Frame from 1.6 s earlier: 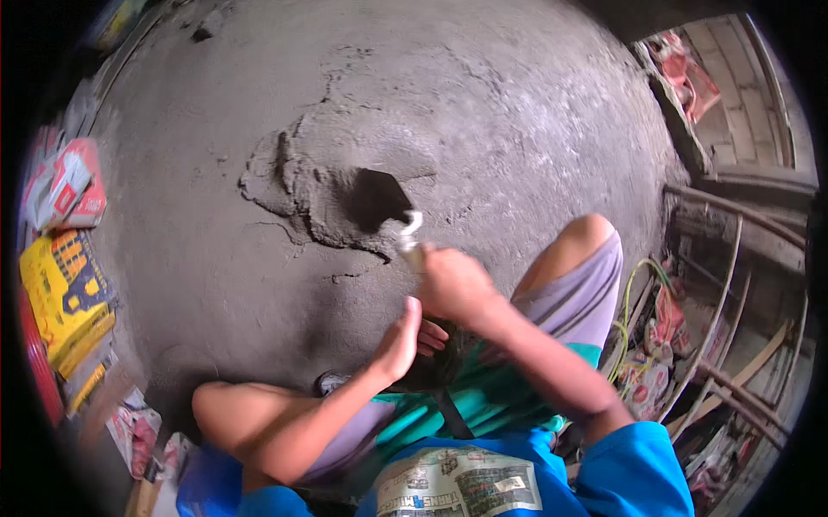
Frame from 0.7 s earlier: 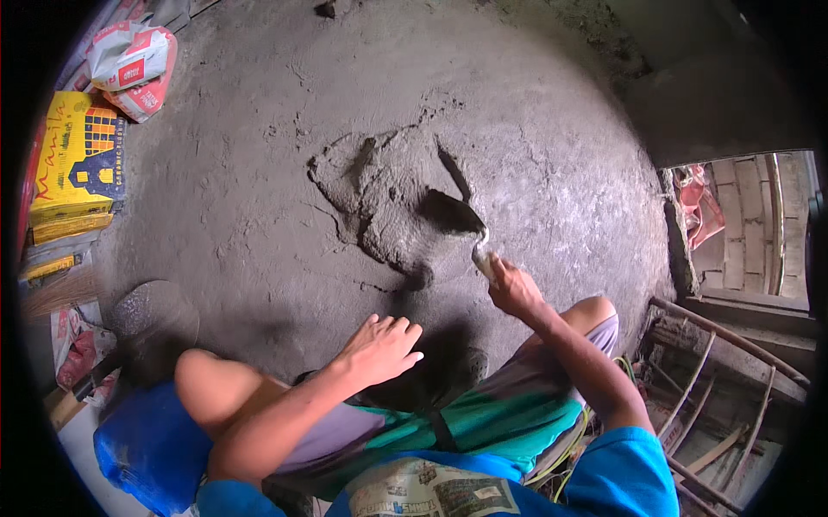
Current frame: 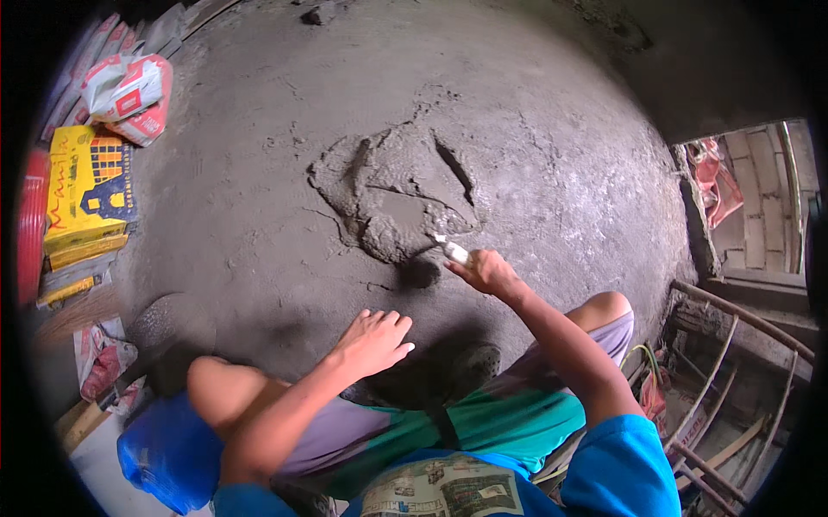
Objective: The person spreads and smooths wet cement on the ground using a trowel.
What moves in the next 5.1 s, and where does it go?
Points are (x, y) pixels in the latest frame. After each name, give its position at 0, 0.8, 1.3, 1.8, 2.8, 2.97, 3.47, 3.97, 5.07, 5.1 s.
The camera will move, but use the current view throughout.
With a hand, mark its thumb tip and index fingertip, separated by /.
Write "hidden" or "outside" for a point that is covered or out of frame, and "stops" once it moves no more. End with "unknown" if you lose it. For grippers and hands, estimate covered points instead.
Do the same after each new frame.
white-handled pointed trowel: (419, 224) (436, 228) (431, 233) (436, 235) (457, 231) (398, 207) (441, 235) (473, 261) (491, 264) (491, 265)
right hand: (451, 272)/(467, 262) (469, 270)/(492, 276) (462, 269)/(480, 274) (469, 278)/(480, 274) (494, 290)/(512, 291) (434, 251)/(462, 264) (478, 284)/(475, 277) (508, 310)/(518, 307) (521, 308)/(542, 293) (526, 306)/(546, 297)

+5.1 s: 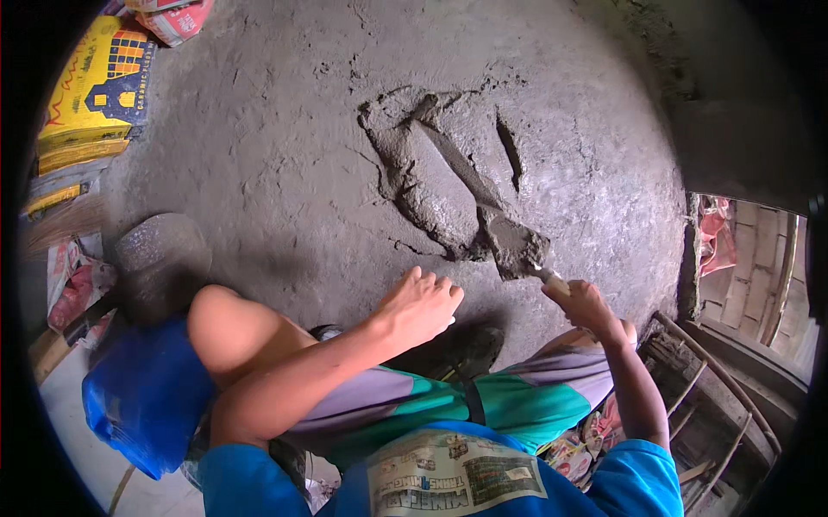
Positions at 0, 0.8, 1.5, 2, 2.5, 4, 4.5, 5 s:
white-handled pointed trowel: (523, 252) (483, 145) (439, 237) (491, 200) (497, 221) (438, 264) (476, 210) (556, 136)
left hand: (448, 318)/(446, 298) (438, 340)/(437, 318) (403, 325)/(395, 319) (399, 323)/(383, 309) (407, 309)/(392, 296) (364, 251)/(357, 238) (332, 222)/(324, 207) (344, 216)/(338, 200)
right hand: (548, 299)/(565, 295) (487, 162)/(476, 192) (452, 272)/(450, 296) (517, 255)/(528, 254) (520, 263)/(518, 260) (473, 323)/(489, 313) (518, 252)/(526, 243) (587, 196)/(599, 180)

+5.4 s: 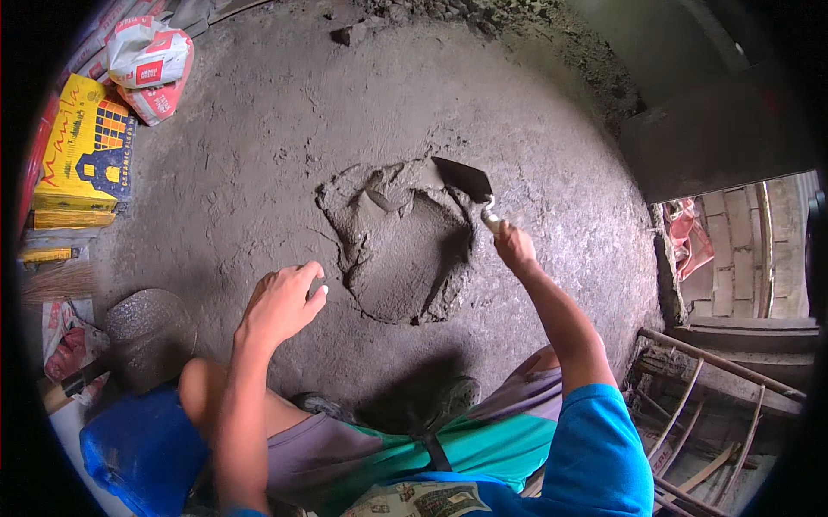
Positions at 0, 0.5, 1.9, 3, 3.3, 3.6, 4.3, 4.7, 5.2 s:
white-handled pointed trowel: (475, 190) (440, 257) (490, 223) (426, 259) (414, 233) (415, 258) (409, 244) (438, 263) (448, 274)
left hand: (323, 290)/(315, 277) (335, 288)/(329, 273) (349, 292)/(340, 281) (329, 311)/(322, 295) (330, 309)/(324, 294) (330, 312)/(324, 297) (338, 309)/(328, 298) (343, 307)/(338, 293) (366, 307)/(361, 293)
right hand: (501, 236)/(506, 228) (473, 316)/(474, 293) (529, 296)/(530, 268) (466, 334)/(459, 298) (454, 297)/(445, 264) (455, 321)/(447, 289) (445, 312)/(436, 279) (466, 328)/(461, 296) (473, 347)/(471, 313)

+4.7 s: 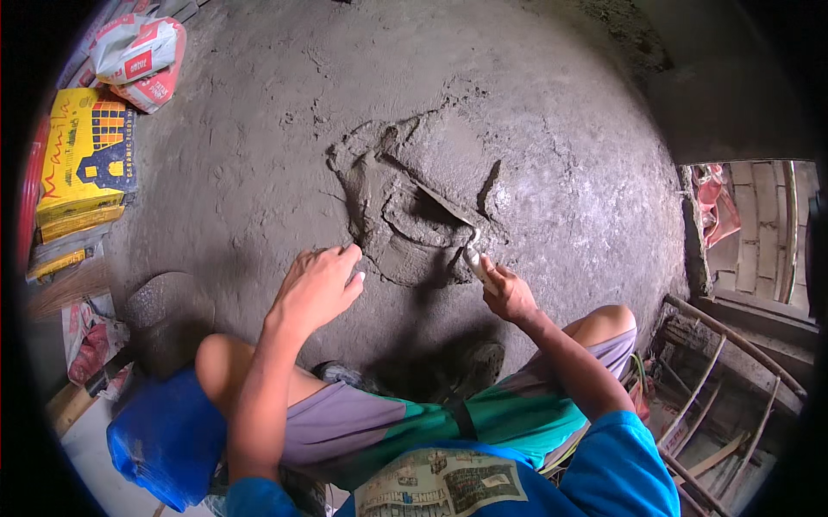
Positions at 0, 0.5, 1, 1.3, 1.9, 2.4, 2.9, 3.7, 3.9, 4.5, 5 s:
white-handled pointed trowel: (461, 221) (471, 232) (491, 239) (482, 248) (473, 235) (459, 227) (435, 212) (449, 203) (453, 134) (468, 185) (403, 176)
left hand: (357, 274)/(351, 259) (382, 272)/(377, 258) (390, 271)/(385, 255) (389, 268)/(383, 253) (379, 276)/(373, 260) (372, 274)/(366, 259) (379, 273)/(370, 262) (368, 270)/(364, 255) (370, 273)/(364, 259) (368, 279)/(361, 265) (358, 285)/(348, 273)
right hand: (491, 289)/(485, 256) (497, 310)/(496, 273) (516, 308)/(516, 273) (527, 327)/(520, 293) (501, 313)/(497, 276) (482, 303)/(480, 267) (462, 285)/(459, 246) (482, 274)/(475, 232) (484, 210)/(479, 171) (492, 271)/(497, 238) (439, 226)/(446, 233)

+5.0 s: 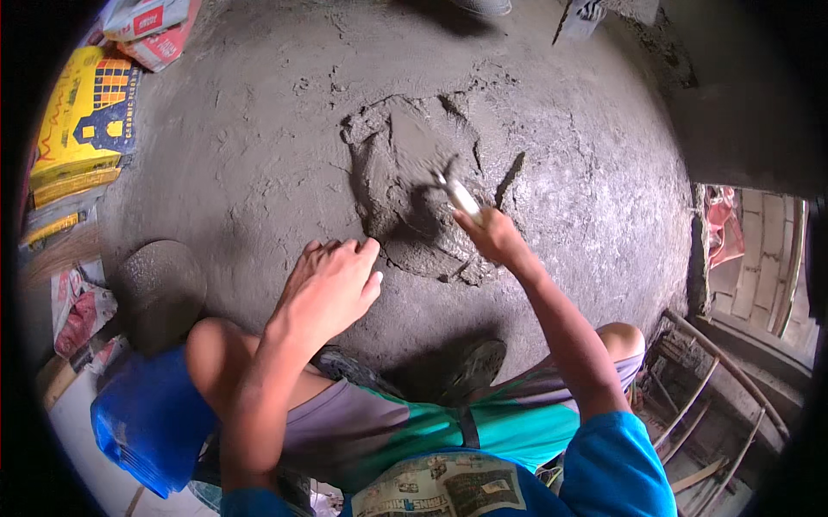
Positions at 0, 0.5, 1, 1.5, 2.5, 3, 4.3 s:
white-handled pointed trowel: (430, 158) (478, 258) (408, 261) (456, 242) (571, 316) (637, 334) (636, 246)
orange-handled pointed trowel: hidden hidden hidden (549, 120) (549, 120) (549, 120) (582, 97)
left hand: (374, 273)/(364, 258) (376, 301)/(363, 285) (371, 292)/(347, 295) (357, 337)/(347, 344) outside/(477, 505) (414, 454)/(405, 450) (556, 84)/(560, 77)
right hand: (462, 216)/(468, 224) (523, 332)/(532, 320) (448, 305)/(457, 323) (523, 285)/(520, 318) (581, 388)/(584, 419) (637, 392)/(632, 413) (641, 269)/(629, 285)

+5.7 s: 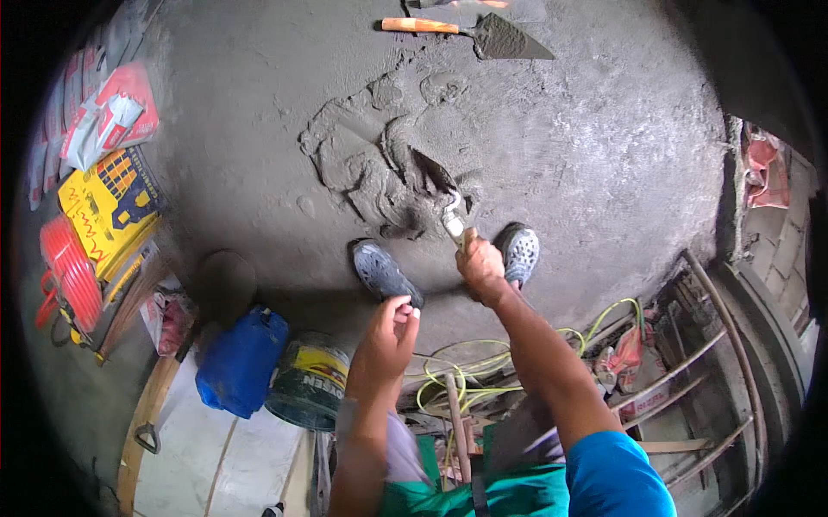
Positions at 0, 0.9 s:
white-handled pointed trowel: (444, 187) (455, 126)
right hand: (464, 250)/(471, 240) (503, 188)/(503, 163)

